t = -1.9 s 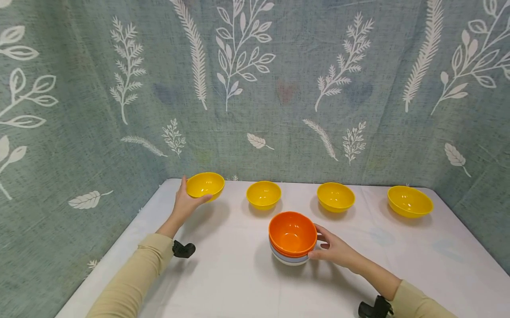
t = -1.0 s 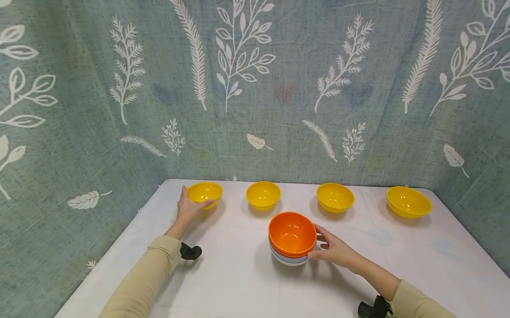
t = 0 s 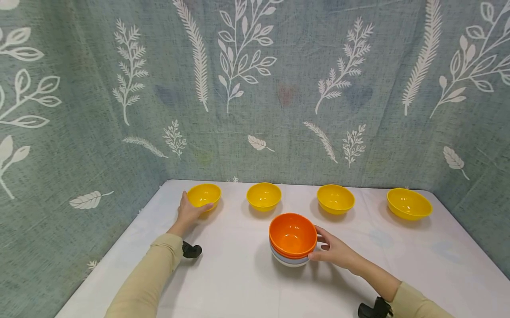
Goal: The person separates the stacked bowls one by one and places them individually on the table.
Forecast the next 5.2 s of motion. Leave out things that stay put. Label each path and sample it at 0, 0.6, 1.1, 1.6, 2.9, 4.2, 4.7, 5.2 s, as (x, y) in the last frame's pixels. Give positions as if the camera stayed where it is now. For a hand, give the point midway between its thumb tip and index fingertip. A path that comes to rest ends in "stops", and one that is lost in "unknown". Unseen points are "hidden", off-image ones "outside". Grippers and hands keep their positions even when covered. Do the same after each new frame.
left hand: (189, 197) (188, 196) (182, 191) (175, 182) (227, 211) (270, 236) stops
right hand: (298, 237) (299, 237) (299, 237) (301, 235) (299, 230) (290, 231) stops

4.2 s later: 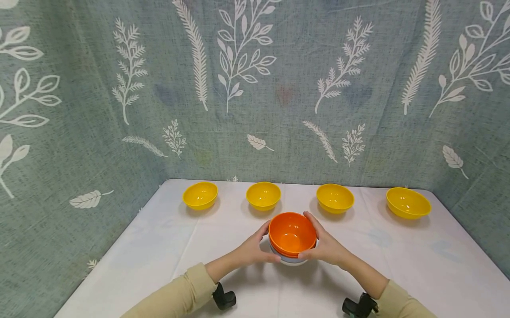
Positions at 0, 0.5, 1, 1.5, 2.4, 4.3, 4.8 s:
large orange bowl: (292, 234) (292, 234) (293, 234) (299, 226) (337, 217) (432, 247) (441, 260)
right hand: (290, 230) (290, 231) (289, 231) (296, 223) (334, 214) (432, 244) (441, 256)

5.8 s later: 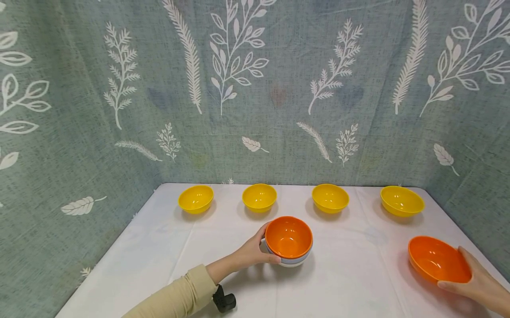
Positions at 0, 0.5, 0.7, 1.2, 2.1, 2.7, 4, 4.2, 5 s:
right hand: (440, 263) (438, 261) (435, 255) (420, 240) (359, 225) (323, 225) (284, 234) (283, 234) (284, 230)

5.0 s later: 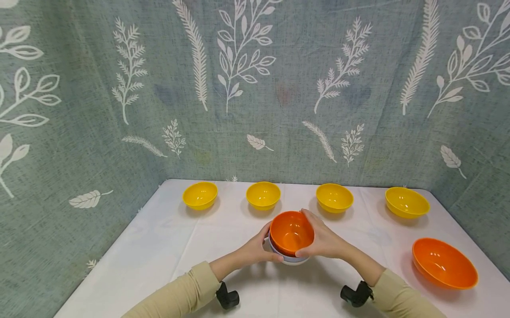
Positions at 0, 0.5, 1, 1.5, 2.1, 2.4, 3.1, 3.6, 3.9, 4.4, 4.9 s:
small orange bowl: (292, 232) (308, 222) (335, 226) (344, 237) (341, 248) stops
light blue bowl: (290, 258) (290, 258) (290, 258) (290, 258) (290, 258) (290, 258) (290, 258) (290, 258) (290, 258) (296, 241) (296, 240)
right hand: (288, 229) (305, 218) (331, 223) (339, 235) (336, 245) (336, 246) (329, 234) (303, 237) (297, 237) stops

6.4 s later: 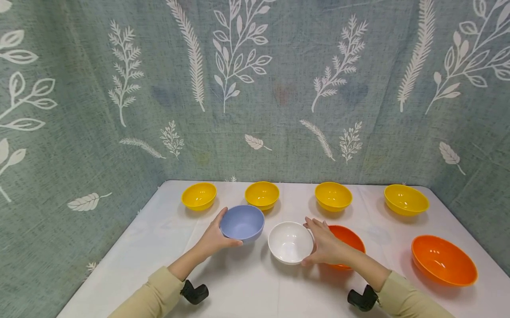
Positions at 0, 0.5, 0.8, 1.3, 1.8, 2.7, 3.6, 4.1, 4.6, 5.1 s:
light blue bowl: (242, 224) (241, 234) (242, 235) stops
white bowl: (290, 243) (290, 243) (290, 243) (290, 243) (290, 243) (290, 243) (293, 242) (296, 243) (292, 233) (263, 218)
left hand: (227, 223) (225, 232) (226, 235) (228, 235) (231, 235) (266, 232) (280, 241) (282, 240) (278, 230) (249, 216)

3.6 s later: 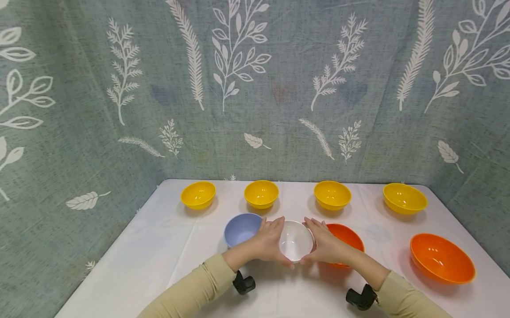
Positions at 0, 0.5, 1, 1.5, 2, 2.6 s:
white bowl: (292, 241) (295, 240) (292, 230) (262, 216) (227, 213) (198, 221)
left hand: (279, 239) (281, 238) (277, 229) (248, 215) (212, 213) (184, 220)
right hand: (292, 238) (298, 234) (315, 226) (339, 226) (351, 231) (360, 234)

